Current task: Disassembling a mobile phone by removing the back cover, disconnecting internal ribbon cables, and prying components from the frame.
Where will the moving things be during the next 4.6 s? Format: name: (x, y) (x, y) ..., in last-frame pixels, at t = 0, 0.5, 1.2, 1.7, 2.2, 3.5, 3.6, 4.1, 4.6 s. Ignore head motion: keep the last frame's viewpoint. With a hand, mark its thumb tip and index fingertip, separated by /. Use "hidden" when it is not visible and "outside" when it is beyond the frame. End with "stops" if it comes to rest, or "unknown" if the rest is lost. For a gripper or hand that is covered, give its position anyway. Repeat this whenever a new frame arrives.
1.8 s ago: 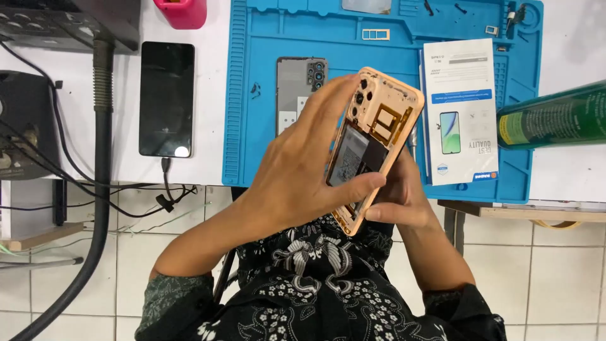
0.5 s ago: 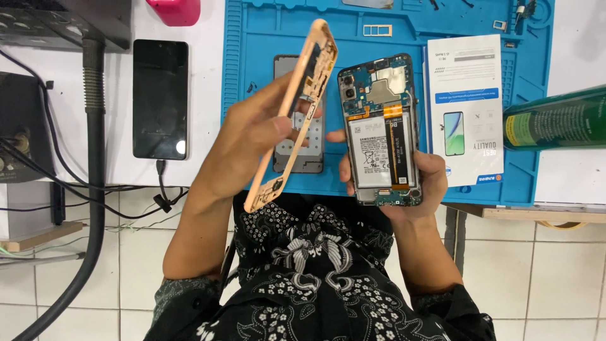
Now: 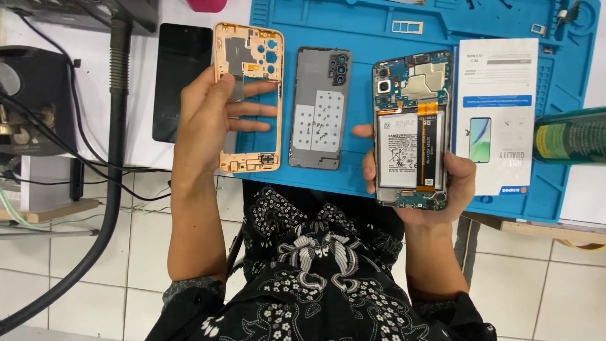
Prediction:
peach plastic phone frame: (248, 99) (242, 94) (266, 105) stops
phone chassis with battery and circuit board: (412, 131) (413, 135) (408, 130) (394, 131) (392, 133) (410, 126) (416, 126) (429, 124) (429, 125)
left hand: (231, 70)/(251, 60) (217, 65)/(225, 28) (251, 79)/(228, 59) (380, 112)/(378, 106) (378, 110)/(372, 109) (399, 165)/(397, 163) (395, 179)/(395, 176) (397, 174)/(379, 178) (399, 179)/(375, 185)
right hand: (449, 154)/(395, 112) (446, 163)/(398, 113) (434, 154)/(392, 99) (409, 151)/(378, 123) (406, 155)/(375, 128) (471, 131)/(394, 101) (476, 133)/(399, 103) (471, 143)/(412, 97) (470, 147)/(407, 98)

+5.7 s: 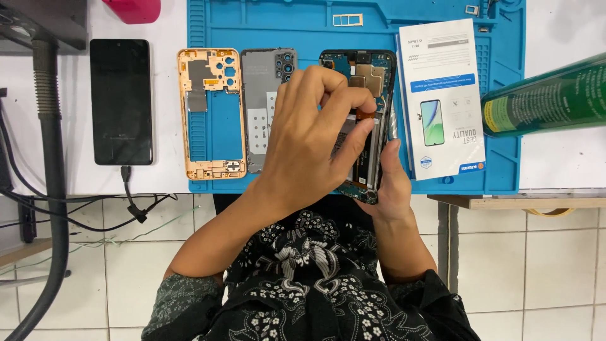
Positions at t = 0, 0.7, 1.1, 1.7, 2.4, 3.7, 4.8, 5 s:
phone chassis with battery and circuit board: (360, 125) (351, 131) (341, 139) (346, 130) (389, 110) (393, 109) (372, 112) (371, 113)
left hand: (368, 116)/(365, 109) (356, 111)/(356, 107) (335, 111)/(337, 118) (344, 123)/(352, 92) (326, 134)/(381, 86) (335, 131)/(376, 97) (328, 169)/(335, 149) (339, 168)/(337, 150)
right hand: (392, 145)/(351, 116) (389, 141)/(339, 116) (388, 144)/(311, 154) (399, 125)/(326, 124) (398, 132)/(366, 91) (407, 133)/(373, 91) (405, 126)/(356, 91) (404, 127)/(354, 94)

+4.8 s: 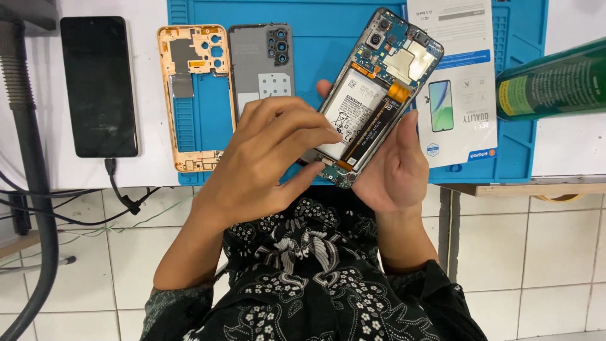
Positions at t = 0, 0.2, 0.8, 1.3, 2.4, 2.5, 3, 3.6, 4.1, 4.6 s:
phone chassis with battery and circuit board: (375, 98) (374, 98) (374, 99) (370, 108) (325, 157) (325, 160) (313, 152) (316, 151) (325, 159) (317, 161)
left hand: (327, 162)/(334, 141) (338, 161)/(336, 142) (353, 168)/(328, 105) (362, 173)/(335, 77) (281, 183)/(355, 150) (282, 184)/(352, 144) (282, 177)/(347, 156) (284, 181)/(345, 153) (293, 177)/(351, 135) (291, 173)/(349, 145)
right hand: (412, 113)/(357, 73) (411, 114)/(355, 76) (419, 121)/(355, 80) (392, 140)/(337, 104) (396, 116)/(415, 106) (389, 119)/(403, 106) (367, 111)/(363, 99) (365, 98)/(356, 106) (390, 110)/(382, 111) (367, 109)/(380, 110)

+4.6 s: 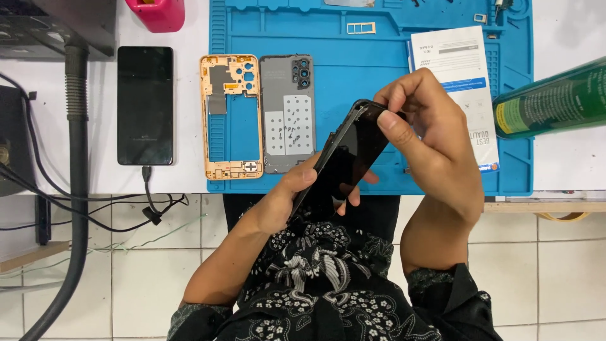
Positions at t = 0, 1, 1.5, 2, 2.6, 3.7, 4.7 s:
phone chassis with battery and circuit board: (339, 161) (351, 140) (358, 142) (360, 141) (360, 128) (391, 131) (388, 134)
phone display panel with ribbon cable: (347, 162) (363, 139) (374, 147) (378, 147) (379, 132) hidden hidden
left hand: (318, 169)/(365, 151) (348, 167)/(349, 117) (361, 174)/(348, 117) (364, 176)/(347, 117) (364, 159)/(345, 108) (359, 188)/(352, 108) (375, 196)/(346, 112)
right hand: (384, 114)/(395, 115) (338, 166)/(392, 73) (369, 157)/(386, 81) (375, 156)/(383, 80) (374, 129)/(356, 84) (417, 110)/(372, 93) (420, 104)/(378, 76)

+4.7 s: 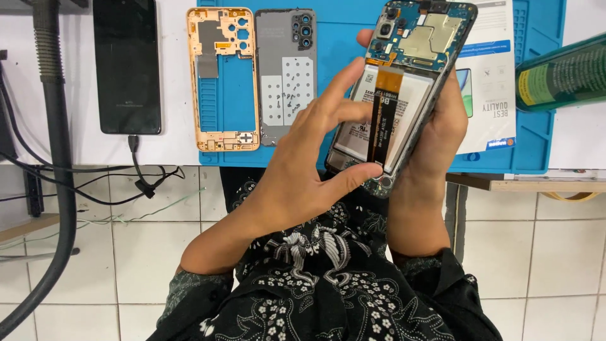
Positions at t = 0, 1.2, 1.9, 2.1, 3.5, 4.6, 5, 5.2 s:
phone chassis with battery and circuit board: (400, 98) (449, 92) (438, 94) (439, 88) (366, 73) (415, 69) stops
phone display panel with ribbon cable: hidden hidden hidden hidden (395, 98) (422, 100) (423, 94) (425, 95)
left hand: (381, 168)/(352, 69) (358, 197)/(364, 198) (382, 206)/(356, 116) (390, 196)/(360, 115) (321, 151)/(327, 113) (350, 175)/(336, 172) (361, 127)/(339, 122) (345, 113)/(335, 130)
right hand: (439, 62)/(391, 29) (488, 80)/(442, 30) (474, 68)/(433, 28) (470, 69)/(434, 25) (415, 60)/(422, 9) (450, 56)/(487, 21) (431, 58)/(519, 33) (430, 63)/(528, 48)

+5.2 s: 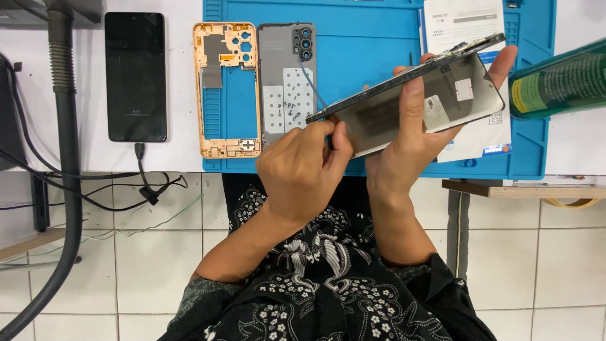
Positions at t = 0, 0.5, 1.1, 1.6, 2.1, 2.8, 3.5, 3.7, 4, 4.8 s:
phone chassis with battery and circuit board: (405, 79) (400, 82) (401, 80) (375, 88) (335, 79) (326, 92) (299, 145) (299, 145) (295, 146) (295, 149)
phone display panel with ribbon cable: (417, 106) (419, 108) (416, 106) (396, 109) (388, 109) (392, 109) (372, 135) stops
left hand: (340, 123)/(330, 139) (362, 136)/(342, 133) (345, 150)/(332, 171) (343, 139)/(326, 80) (310, 126)/(325, 113) (300, 129)/(314, 95) (295, 113)/(316, 48) (300, 117)/(317, 54) (306, 118)/(309, 61) (307, 120)/(308, 65)
right hand: (419, 76)/(513, 61) (414, 87)/(512, 68) (410, 80)/(511, 63) (388, 82)/(462, 41) (385, 96)/(387, 86) (396, 96)/(390, 74) (366, 116)/(360, 88) (365, 117)/(356, 74) (363, 117)/(356, 78) (367, 121)/(367, 85)

